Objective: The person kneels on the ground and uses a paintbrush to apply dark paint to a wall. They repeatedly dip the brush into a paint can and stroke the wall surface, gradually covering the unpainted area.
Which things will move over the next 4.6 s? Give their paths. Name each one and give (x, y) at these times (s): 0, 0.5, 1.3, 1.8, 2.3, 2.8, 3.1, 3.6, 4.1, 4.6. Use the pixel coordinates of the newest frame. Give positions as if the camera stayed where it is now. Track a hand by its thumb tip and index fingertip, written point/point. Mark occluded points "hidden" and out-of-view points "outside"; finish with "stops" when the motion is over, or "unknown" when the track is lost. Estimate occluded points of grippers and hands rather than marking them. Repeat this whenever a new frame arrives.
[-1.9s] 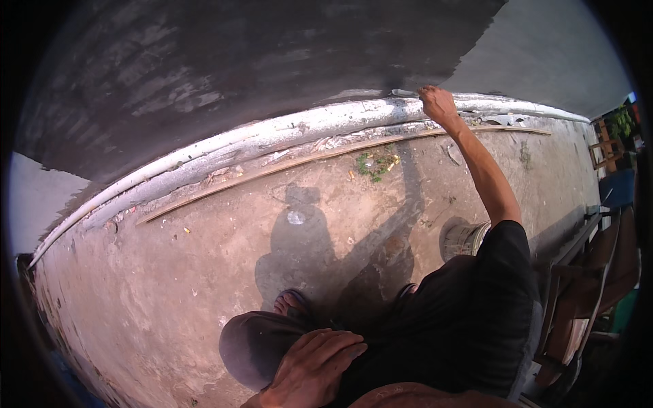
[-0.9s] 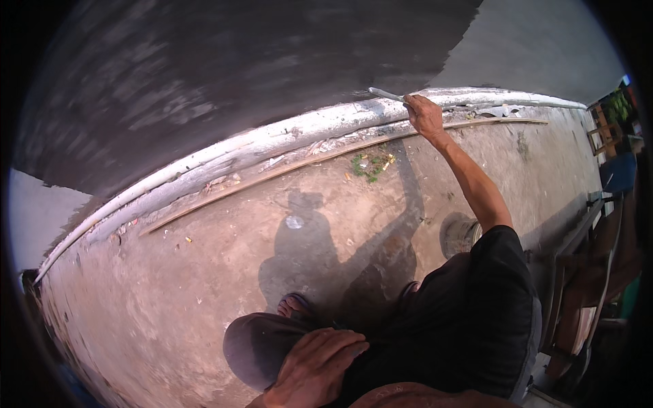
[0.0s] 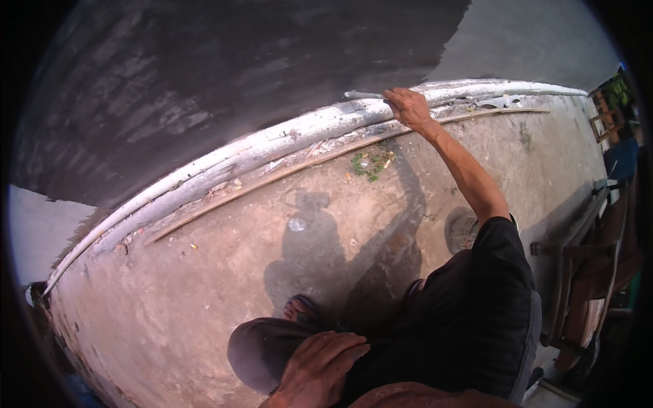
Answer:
wide grey paintbrush: (366, 96) (315, 105) (380, 88) (436, 88) (387, 100) (317, 120) (383, 89) (305, 100) (402, 80) (218, 135)
left hand: (355, 366)/(368, 346) (355, 368)/(369, 346) (356, 366)/(367, 346) (329, 358)/(357, 337) (328, 358)/(356, 341) (319, 359)/(351, 341) (314, 365)/(350, 346) (313, 361)/(347, 344) (317, 357)/(346, 342) (329, 356)/(332, 360)
right hand: (388, 102)/(384, 92) (339, 100)/(334, 99) (402, 88)/(394, 83) (449, 108)/(451, 106) (391, 105)/(391, 111) (337, 133)/(338, 132) (397, 102)/(400, 100) (327, 118)/(331, 113) (397, 98)/(403, 97) (246, 139)/(247, 133)

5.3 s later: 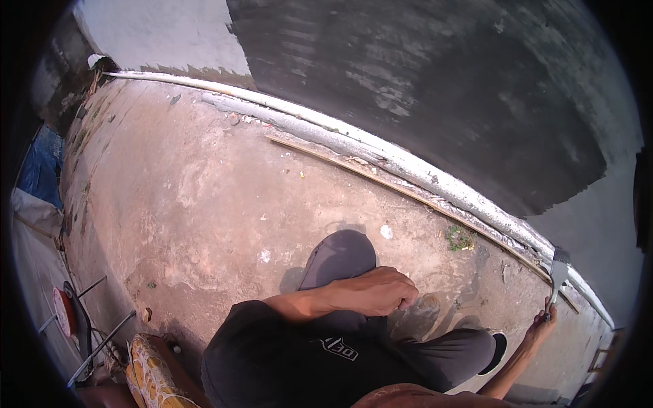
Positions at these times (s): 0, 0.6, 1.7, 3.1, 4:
wide grey paintbrush: (558, 275) (538, 310) (504, 369) (485, 358) (492, 350)
left hand: (397, 300)/(399, 305) (455, 248)/(456, 249) (453, 287)/(450, 286) (439, 260)/(442, 255) (420, 265)/(423, 258)
right hand: (552, 303)/(550, 298) (515, 338)/(518, 331) (485, 381)/(483, 384) (486, 367)/(489, 366) (484, 366)/(487, 366)

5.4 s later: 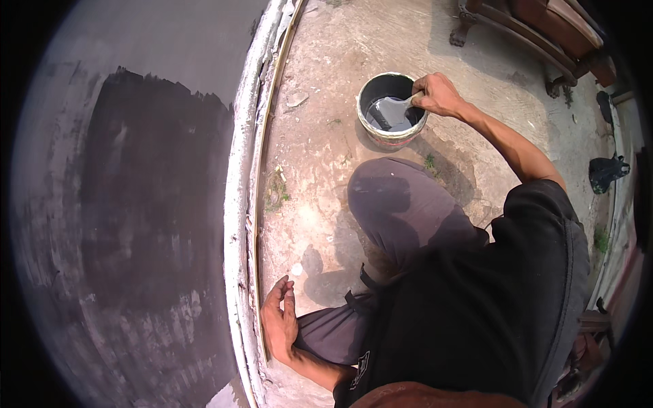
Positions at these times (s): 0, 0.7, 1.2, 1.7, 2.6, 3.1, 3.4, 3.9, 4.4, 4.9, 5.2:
wide grey paintbrush: (398, 106) (399, 80) (357, 71) (238, 89) (236, 124) (237, 103) (233, 116) (237, 88) (377, 70) (414, 92) (407, 70)
left hand: (284, 291)/(280, 279) (289, 290)/(285, 279) (296, 300)/(291, 287) (308, 337)/(297, 321) (300, 344)/(296, 329) (310, 349)/(303, 335) (313, 349)/(306, 333) (308, 332)/(298, 318) (285, 305)/(281, 293) (283, 294)/(280, 281) (308, 225)/(307, 216)
right hand: (415, 100)/(414, 94) (419, 93)/(420, 87) (390, 75)/(390, 77) (244, 90)/(249, 88) (243, 110)/(244, 116) (237, 102)/(243, 100) (234, 109)/(238, 109) (256, 91)/(256, 83) (406, 65)/(405, 59) (445, 83)/(442, 87) (448, 75)/(440, 76)

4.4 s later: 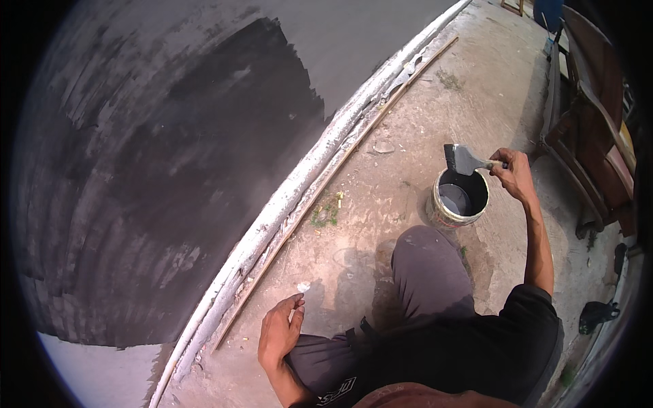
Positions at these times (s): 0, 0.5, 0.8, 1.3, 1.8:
wide grey paintbrush: (468, 161) (480, 191) (484, 172) (484, 158) (491, 119)
left hand: (297, 310)/(297, 298) (301, 300)/(302, 288) (350, 254)/(351, 247) (441, 208)/(444, 210) (461, 177)/(463, 182)
right hand: (491, 168)/(490, 163) (506, 194)/(502, 196) (512, 189)/(505, 187) (514, 184)/(506, 182) (529, 157)/(518, 155)

